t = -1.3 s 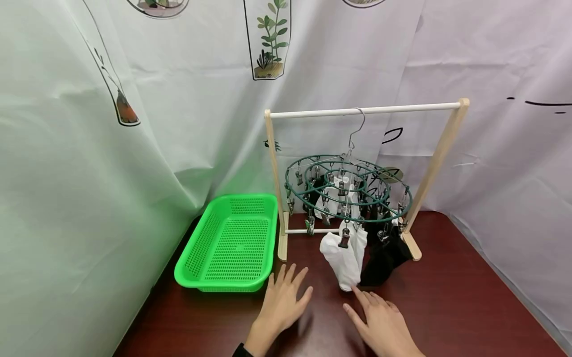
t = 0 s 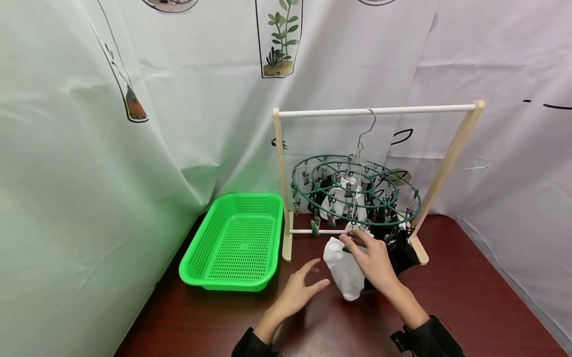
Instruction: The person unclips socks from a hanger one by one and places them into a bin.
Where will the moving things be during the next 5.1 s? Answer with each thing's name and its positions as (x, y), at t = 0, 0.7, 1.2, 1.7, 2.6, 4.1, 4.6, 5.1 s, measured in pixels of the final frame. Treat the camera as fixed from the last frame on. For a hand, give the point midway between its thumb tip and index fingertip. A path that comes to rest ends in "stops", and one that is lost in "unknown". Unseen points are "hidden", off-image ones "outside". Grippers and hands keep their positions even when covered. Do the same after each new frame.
white sock: (344, 269) (334, 277) (331, 278) (331, 279) (320, 285) hidden hidden (245, 238)
left hand: (327, 271) (345, 269) (342, 273) (343, 274) (331, 280) unknown
right hand: (345, 238) (348, 238) (358, 245) (357, 247) (361, 246) (363, 245) (359, 246) (354, 245)

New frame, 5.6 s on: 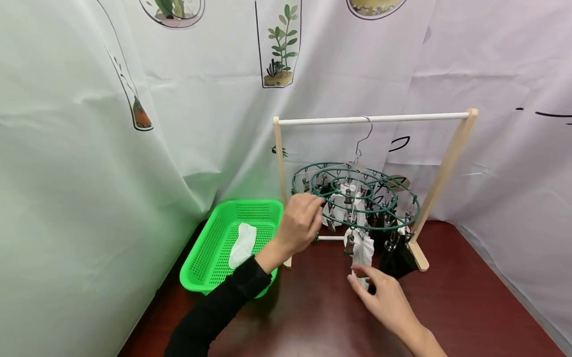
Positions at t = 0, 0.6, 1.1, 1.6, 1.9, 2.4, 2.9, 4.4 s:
black sock: (390, 262) (390, 262) (390, 262) (390, 262) (390, 262) (390, 262) (343, 274) (302, 270)
left hand: (321, 203) (331, 221) (317, 212) (311, 208) (313, 207) (322, 248) (347, 277) (303, 271)
right hand: (353, 274) (354, 293) (370, 270) (349, 248) (349, 251) (348, 252) (349, 248) (365, 253)

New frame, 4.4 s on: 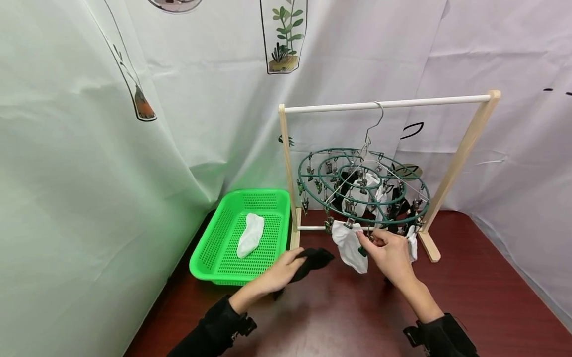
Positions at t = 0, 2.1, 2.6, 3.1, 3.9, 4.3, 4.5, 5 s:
black sock: (309, 263) hidden hidden (249, 229) stops
white sock: (349, 247) (349, 247) (349, 247) (349, 247) (349, 247) (341, 248) (342, 249) (331, 247)
right hand: (374, 245) (374, 249) (373, 245) (376, 231) (345, 215) (347, 214) (347, 216) (354, 219)

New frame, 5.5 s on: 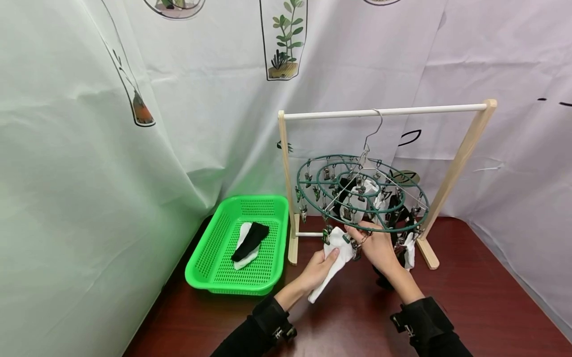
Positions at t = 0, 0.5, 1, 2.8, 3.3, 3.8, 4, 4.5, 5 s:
white sock: (333, 261) (320, 271) (266, 241) hidden hidden (248, 249) stops
left hand: (344, 255) (325, 262) (277, 232) unknown
right hand: (357, 236) (364, 236) (364, 236) (362, 237) (359, 239) (358, 239) (357, 239) (371, 246) (355, 242)

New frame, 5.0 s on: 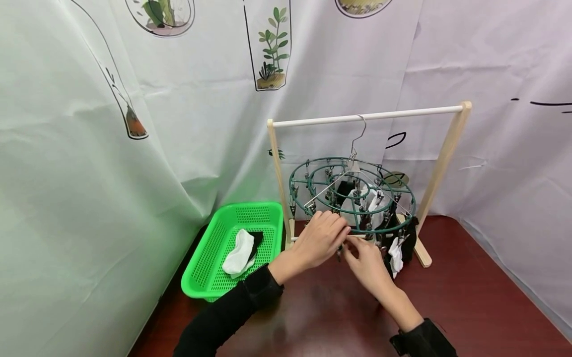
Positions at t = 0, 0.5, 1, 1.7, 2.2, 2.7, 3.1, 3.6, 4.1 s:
black sock: (382, 270) (382, 270) (382, 270) (382, 270) (382, 270) (328, 269) (325, 277) (319, 273) (317, 275)
left hand: (350, 231) (330, 223) (317, 216) (313, 212) (317, 252) (332, 270) (335, 275) (328, 270) (327, 272)
right hand: (346, 244) (339, 257) (350, 245) (334, 246) (335, 246) (333, 246) (339, 243) (343, 253) (344, 253)

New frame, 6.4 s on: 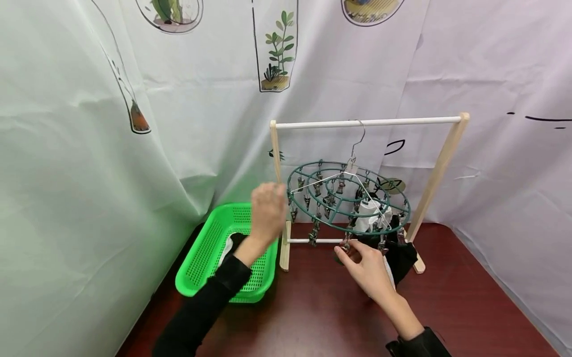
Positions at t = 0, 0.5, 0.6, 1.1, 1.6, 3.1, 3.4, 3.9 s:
white sock: (388, 273) (388, 273) (388, 273) (388, 273) (388, 273) (388, 273) (388, 273) (328, 283)
left hand: (286, 200) (359, 232) (356, 235) (338, 233) (312, 216) (312, 221) (325, 264) (331, 280)
right hand: (339, 250) (357, 247) (361, 250) (382, 258) (347, 255) (337, 257) stops

